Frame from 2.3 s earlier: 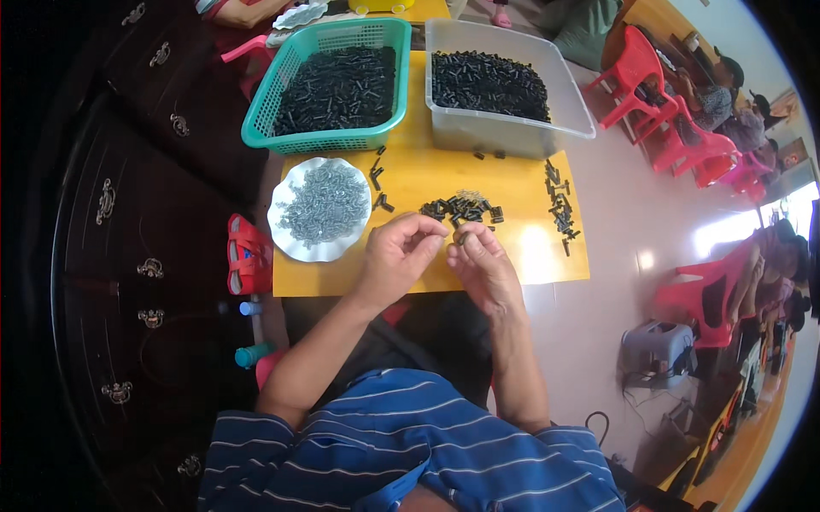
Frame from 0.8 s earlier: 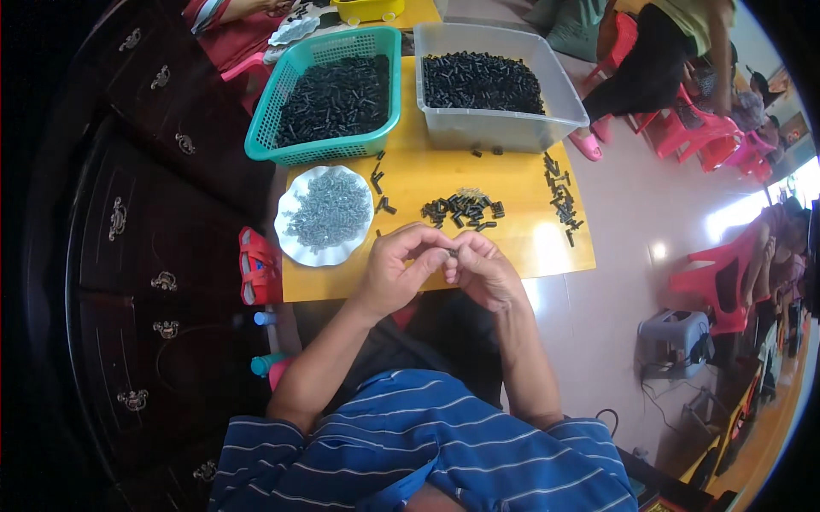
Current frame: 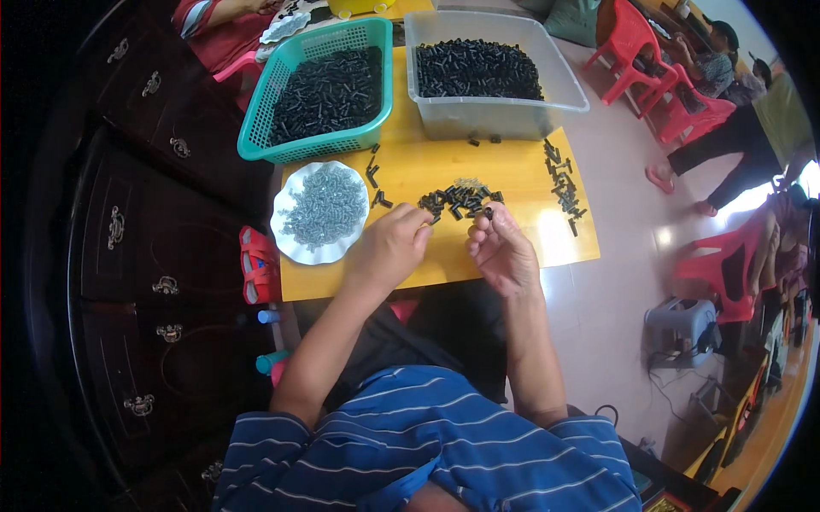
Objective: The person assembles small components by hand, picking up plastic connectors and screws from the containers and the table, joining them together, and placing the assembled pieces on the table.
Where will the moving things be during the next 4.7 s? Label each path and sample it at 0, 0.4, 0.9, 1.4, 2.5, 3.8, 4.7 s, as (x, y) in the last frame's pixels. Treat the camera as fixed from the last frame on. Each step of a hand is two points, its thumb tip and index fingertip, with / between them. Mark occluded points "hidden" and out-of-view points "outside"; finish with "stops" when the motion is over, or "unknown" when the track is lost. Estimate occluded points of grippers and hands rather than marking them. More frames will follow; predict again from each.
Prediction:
black plastic connector sleeve: (488, 212) (505, 206) (510, 202) (497, 204) (454, 226) (453, 225) (451, 233)
small black plastic insert: hidden hidden hidden (422, 202) (446, 220) (451, 224) hidden
left hand: (426, 225)/(426, 215) (419, 215)/(420, 206) (419, 206)/(419, 198) (422, 205)/(420, 195) (436, 216)/(442, 208) (449, 231)/(459, 204) (455, 244)/(460, 217)
right hand: (500, 210)/(490, 203) (516, 205)/(507, 199) (519, 204)/(511, 197) (509, 205)/(499, 198) (464, 222)/(461, 220) (463, 220)/(454, 222) (458, 225)/(446, 230)

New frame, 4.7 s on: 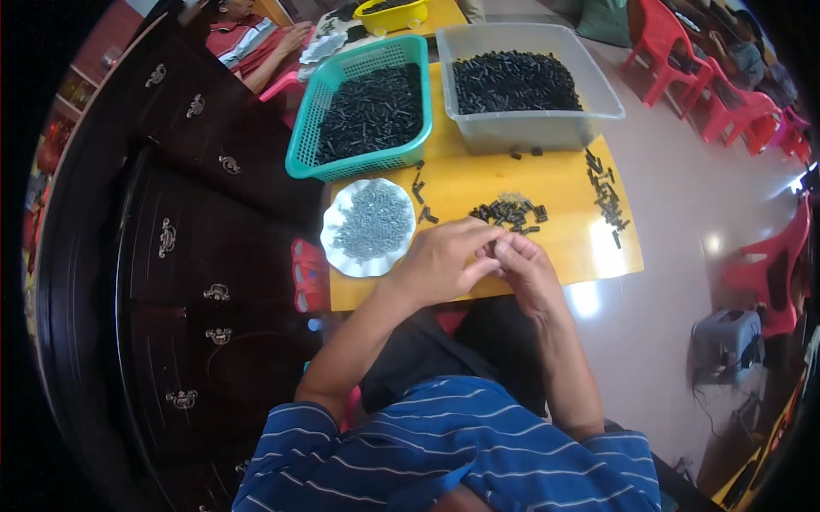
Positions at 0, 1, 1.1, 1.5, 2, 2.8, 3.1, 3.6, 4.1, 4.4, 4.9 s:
black plastic connector sleeve: hidden hidden hidden (470, 240) (487, 248) hidden hidden hidden hidden hidden (475, 263)
small metal screw: hidden hidden hidden hidden hidden hidden (501, 191) hidden hidden hidden (465, 262)
left hand: (495, 258)/(500, 232) (475, 241)/(468, 233) (475, 240)/(468, 232) (465, 242)/(460, 237) (478, 251)/(478, 240) (493, 190)/(495, 183) (496, 185)/(495, 185) (481, 186)/(478, 184) (461, 269)/(461, 262) (462, 268)/(463, 261) (456, 262)/(454, 257)
right hand: (499, 240)/(488, 245) (456, 298)/(467, 308) (456, 297)/(467, 307) (472, 263)/(477, 271) (491, 243)/(489, 246) (472, 261)/(469, 263) (474, 260)/(471, 263) (479, 254)/(478, 259) (475, 261)/(474, 272) (478, 260)/(474, 272) (484, 259)/(475, 256)

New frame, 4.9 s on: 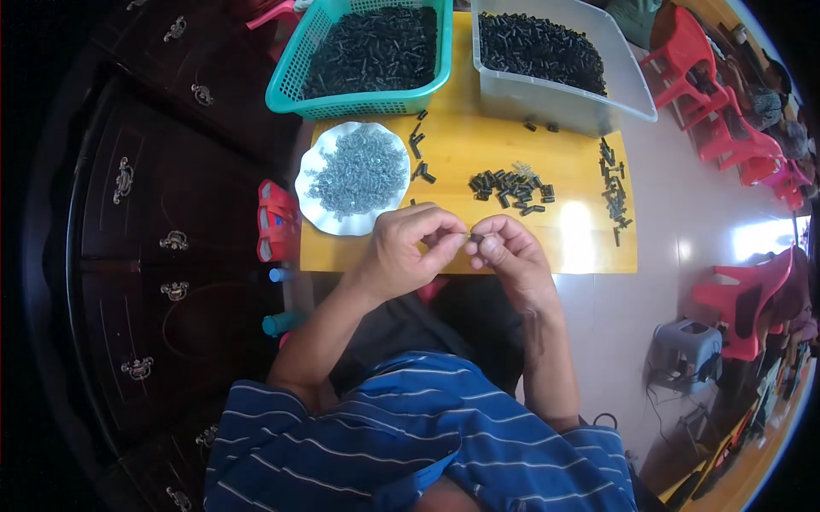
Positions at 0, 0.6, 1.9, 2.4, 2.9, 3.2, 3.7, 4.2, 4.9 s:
black plastic connector sleeve: (477, 238) (472, 242) (469, 240) (518, 206) (507, 205) (500, 205) (463, 224) (446, 236) (443, 238)
small black plastic insert: hidden hidden hidden hidden hidden (447, 200) (436, 222) (436, 237) (433, 235)
left hand: (457, 234)/(457, 228) (459, 241)/(457, 235) (455, 238)/(458, 226) (466, 196)/(470, 186) (460, 195)/(461, 191) (442, 201)/(446, 199) (432, 220)/(432, 214) (433, 236)/(437, 228) (430, 231)/(428, 228)
right hand: (488, 235)/(477, 229) (476, 242)/(473, 236) (473, 241)/(472, 234) (523, 212)/(522, 202) (518, 209)/(515, 200) (508, 209)/(504, 200) (475, 226)/(468, 219) (456, 238)/(452, 232) (450, 242)/(450, 236)

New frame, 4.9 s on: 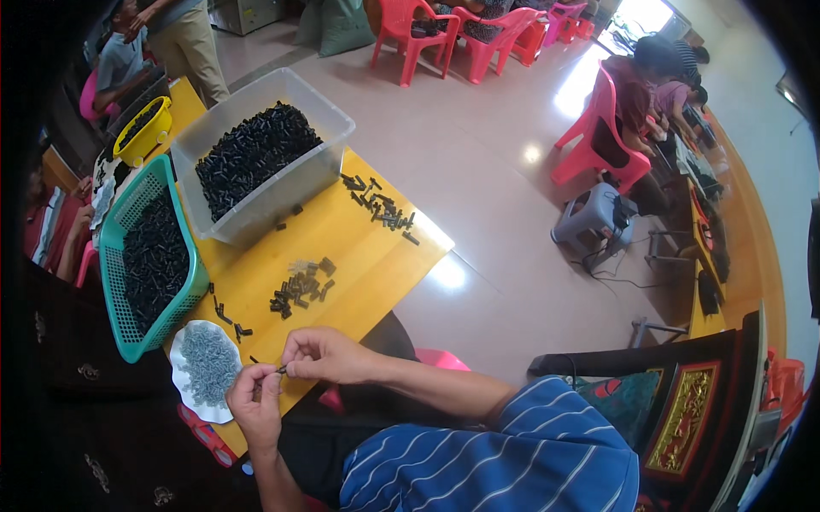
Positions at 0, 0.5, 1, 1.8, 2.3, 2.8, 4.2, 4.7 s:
black plastic connector sleeve: (283, 369) (290, 382) (283, 375) (282, 373) (279, 384) (295, 373) (292, 385) (288, 372)
small black plastic insert: (278, 371) (285, 384) (278, 378) (277, 375) (273, 388) (283, 378) (286, 384) (284, 368)
left hand: (274, 370)/(271, 369) (282, 383)/(277, 381) (277, 380)/(271, 374) (273, 376)/(269, 372) (271, 390)/(263, 382) (284, 381)/(274, 370) (285, 387)/(274, 374) (294, 376)/(271, 351)
right hand: (289, 367)/(287, 363) (295, 378)/(294, 376) (290, 373)/(289, 370) (288, 371)/(289, 366) (287, 380)/(286, 377) (300, 369)/(299, 366) (298, 379)/(294, 378) (294, 366)/(290, 369)

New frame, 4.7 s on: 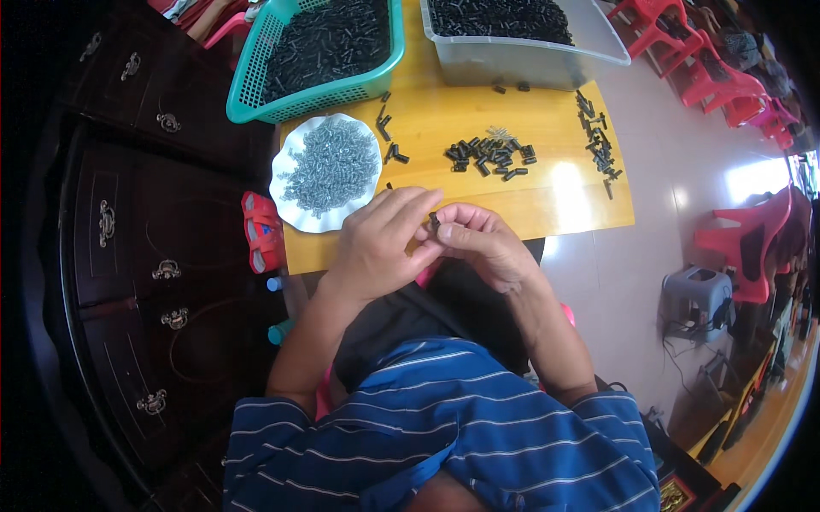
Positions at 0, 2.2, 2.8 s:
left hand: (435, 232)/(438, 192) (439, 155)/(439, 146) (437, 166)/(436, 160)
right hand: (446, 222)/(434, 222) (438, 218)/(437, 233) (433, 236)/(439, 232)

